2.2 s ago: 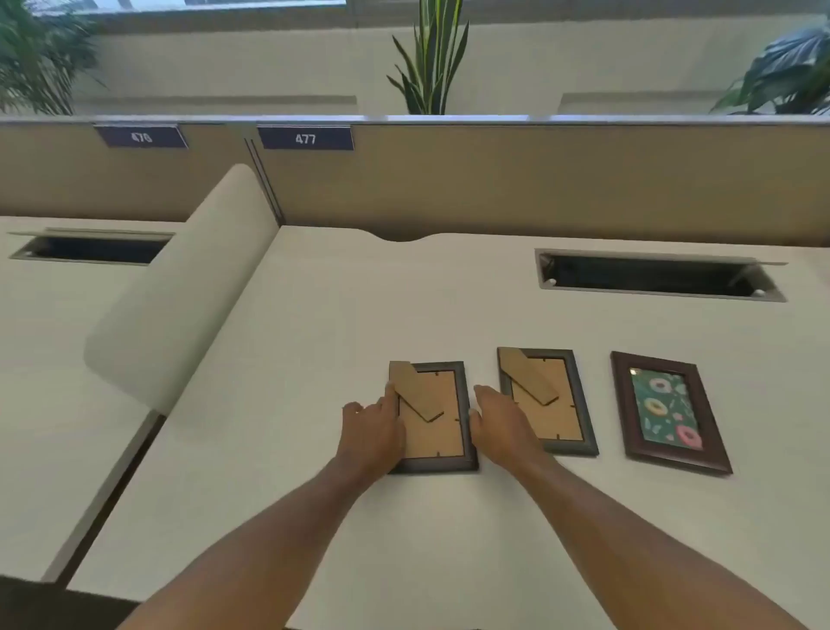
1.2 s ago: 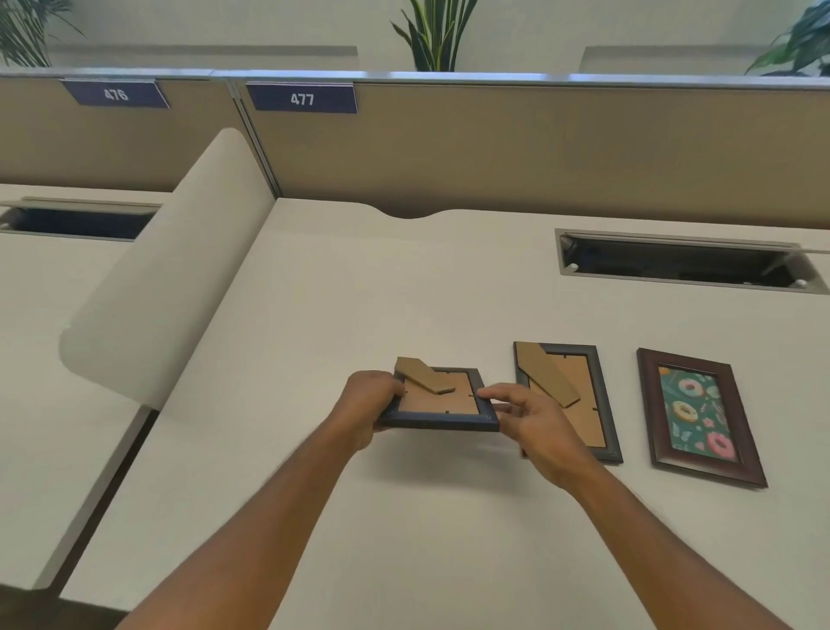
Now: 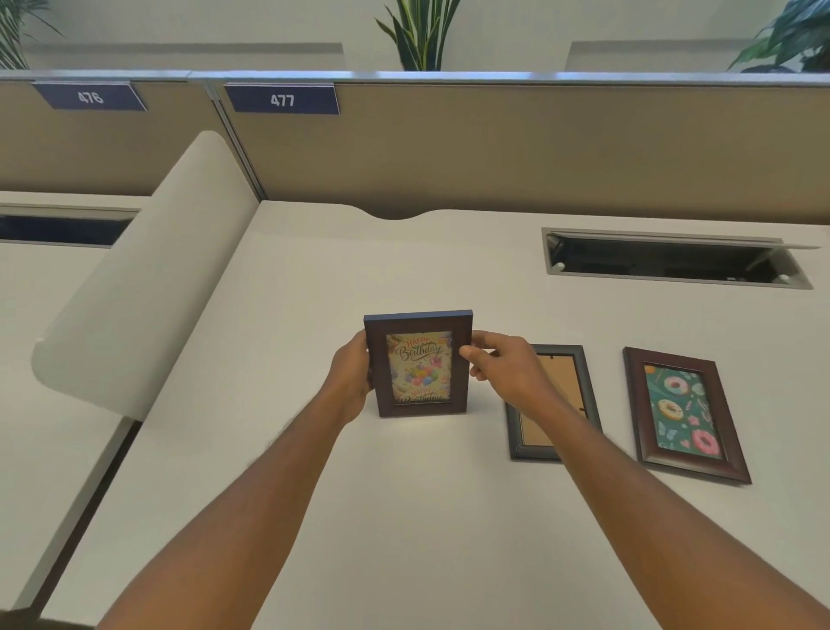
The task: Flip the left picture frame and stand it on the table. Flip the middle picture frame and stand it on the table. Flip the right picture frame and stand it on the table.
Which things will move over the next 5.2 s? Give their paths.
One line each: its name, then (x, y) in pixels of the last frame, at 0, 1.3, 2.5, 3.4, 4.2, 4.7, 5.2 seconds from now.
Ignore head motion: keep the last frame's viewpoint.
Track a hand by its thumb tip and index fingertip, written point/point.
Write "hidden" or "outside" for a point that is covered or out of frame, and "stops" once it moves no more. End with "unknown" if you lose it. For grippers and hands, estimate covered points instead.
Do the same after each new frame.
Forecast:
black picture frame with colorful floral print: (554, 401) (564, 395) (564, 354) (570, 350) stops
brown picture frame with donut print: (683, 413) (683, 413) (683, 413) (690, 413) (718, 373) (705, 368) (715, 372)
left hand: (370, 334)/(393, 337) (519, 404)/(519, 396) (513, 316)/(538, 317) (674, 447)/(663, 429) (690, 398)/(681, 373) (678, 381)/(677, 346) (648, 404)/(632, 366)
right hand: (469, 342)/(465, 333) (623, 431)/(615, 406) (617, 323)/(606, 320) (732, 450)/(737, 462) (764, 420)/(769, 401) (742, 409)/(738, 391) (814, 408)/(829, 397)

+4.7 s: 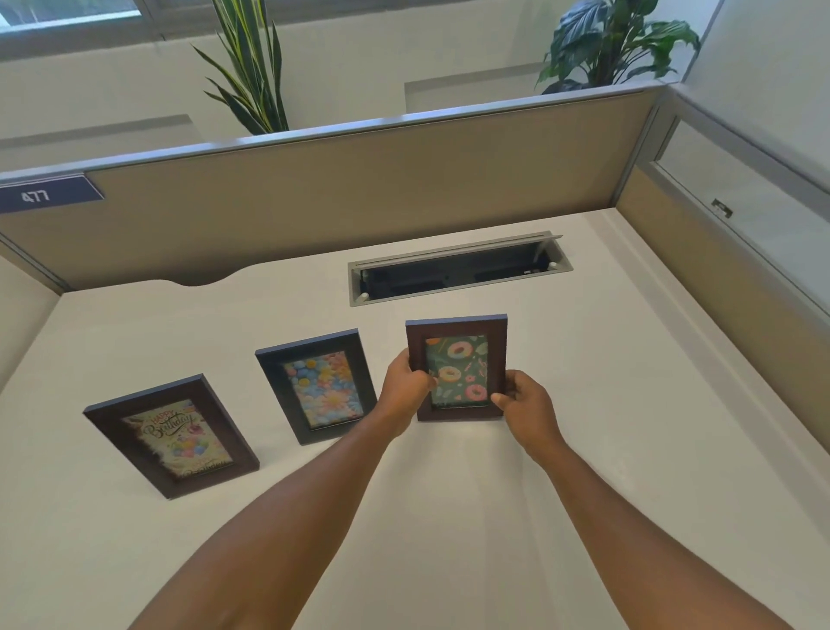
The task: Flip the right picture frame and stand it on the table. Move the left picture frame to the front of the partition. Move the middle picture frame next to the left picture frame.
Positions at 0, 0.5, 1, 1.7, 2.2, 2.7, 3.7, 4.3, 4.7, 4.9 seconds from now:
dark brown picture frame with birthday print: (176, 438) (176, 438) (176, 438) (183, 434) (143, 341) (141, 316) (131, 320) stops
black picture frame with colorful floral print: (322, 387) (322, 387) (322, 387) (322, 387) (322, 387) (322, 387) (322, 387) (322, 387) (312, 375) (282, 348)
left hand: (434, 387)/(434, 354) (409, 416)/(396, 383) (251, 454)/(249, 442) (161, 451)/(166, 422) (127, 356)/(126, 332) (126, 330)/(127, 311) (173, 400)/(156, 365) (298, 406)/(298, 373) (290, 387)/(290, 359) (262, 362)/(264, 335)
right hand: (496, 397)/(493, 381) (526, 386)/(533, 374) (304, 431)/(294, 421) (220, 402)/(212, 396) (177, 315)/(171, 313) (169, 289)/(170, 285) (192, 391)/(180, 382) (366, 373)/(370, 351) (352, 355)/(343, 346) (323, 327)/(316, 321)

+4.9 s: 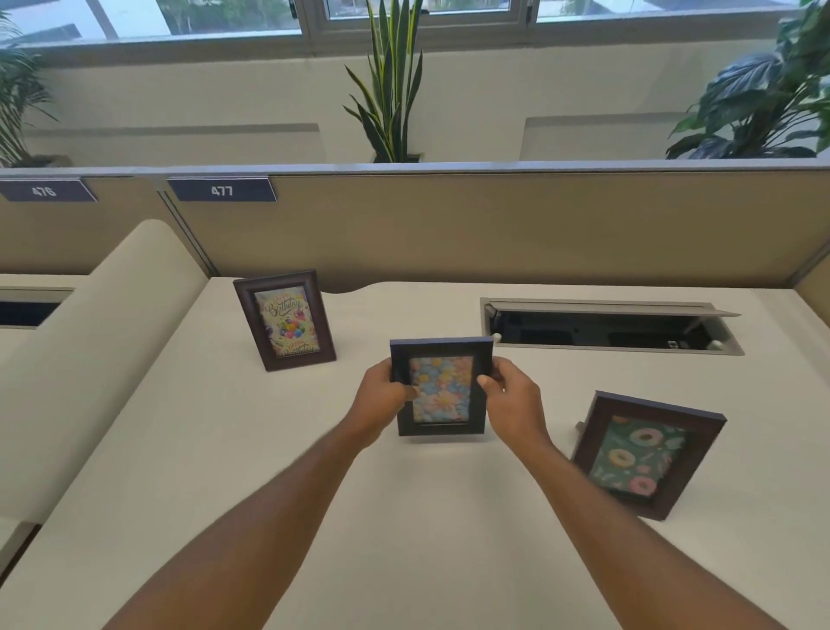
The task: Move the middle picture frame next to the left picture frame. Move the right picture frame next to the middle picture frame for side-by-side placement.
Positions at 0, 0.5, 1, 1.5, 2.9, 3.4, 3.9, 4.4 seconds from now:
black picture frame with colorful floral print: (441, 387) (384, 316) (378, 308) (363, 309) (352, 309) stops
brown picture frame with donut print: (639, 455) (639, 455) (639, 455) (639, 455) (639, 455) (630, 454) (566, 400) (460, 313)
left hand: (415, 396)/(419, 367) (362, 323)/(363, 300) (361, 317)/(347, 297) (364, 350)/(337, 325) (560, 465)/(539, 415) (616, 463)/(616, 424) (546, 408)/(551, 372) (438, 324)/(442, 297)
right hand: (484, 372)/(477, 365) (419, 301)/(413, 297) (410, 290)/(407, 287) (392, 290)/(391, 285) (596, 458)/(587, 448) (704, 473)/(702, 453) (618, 397)/(612, 385) (499, 304)/(493, 299)

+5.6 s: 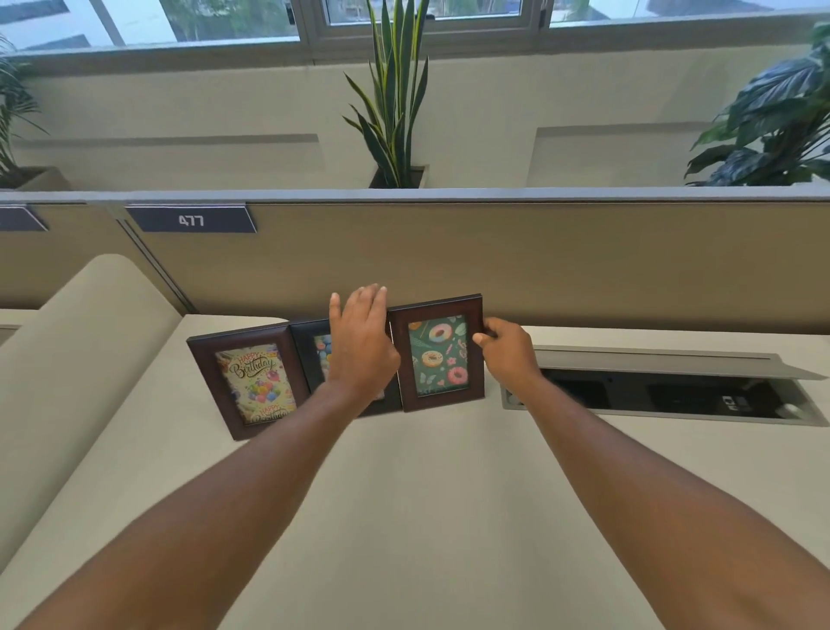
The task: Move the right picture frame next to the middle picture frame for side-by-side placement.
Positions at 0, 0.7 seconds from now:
left hand: (374, 339)/(380, 294) (392, 340)/(382, 301)
right hand: (478, 331)/(472, 327) (488, 348)/(496, 331)

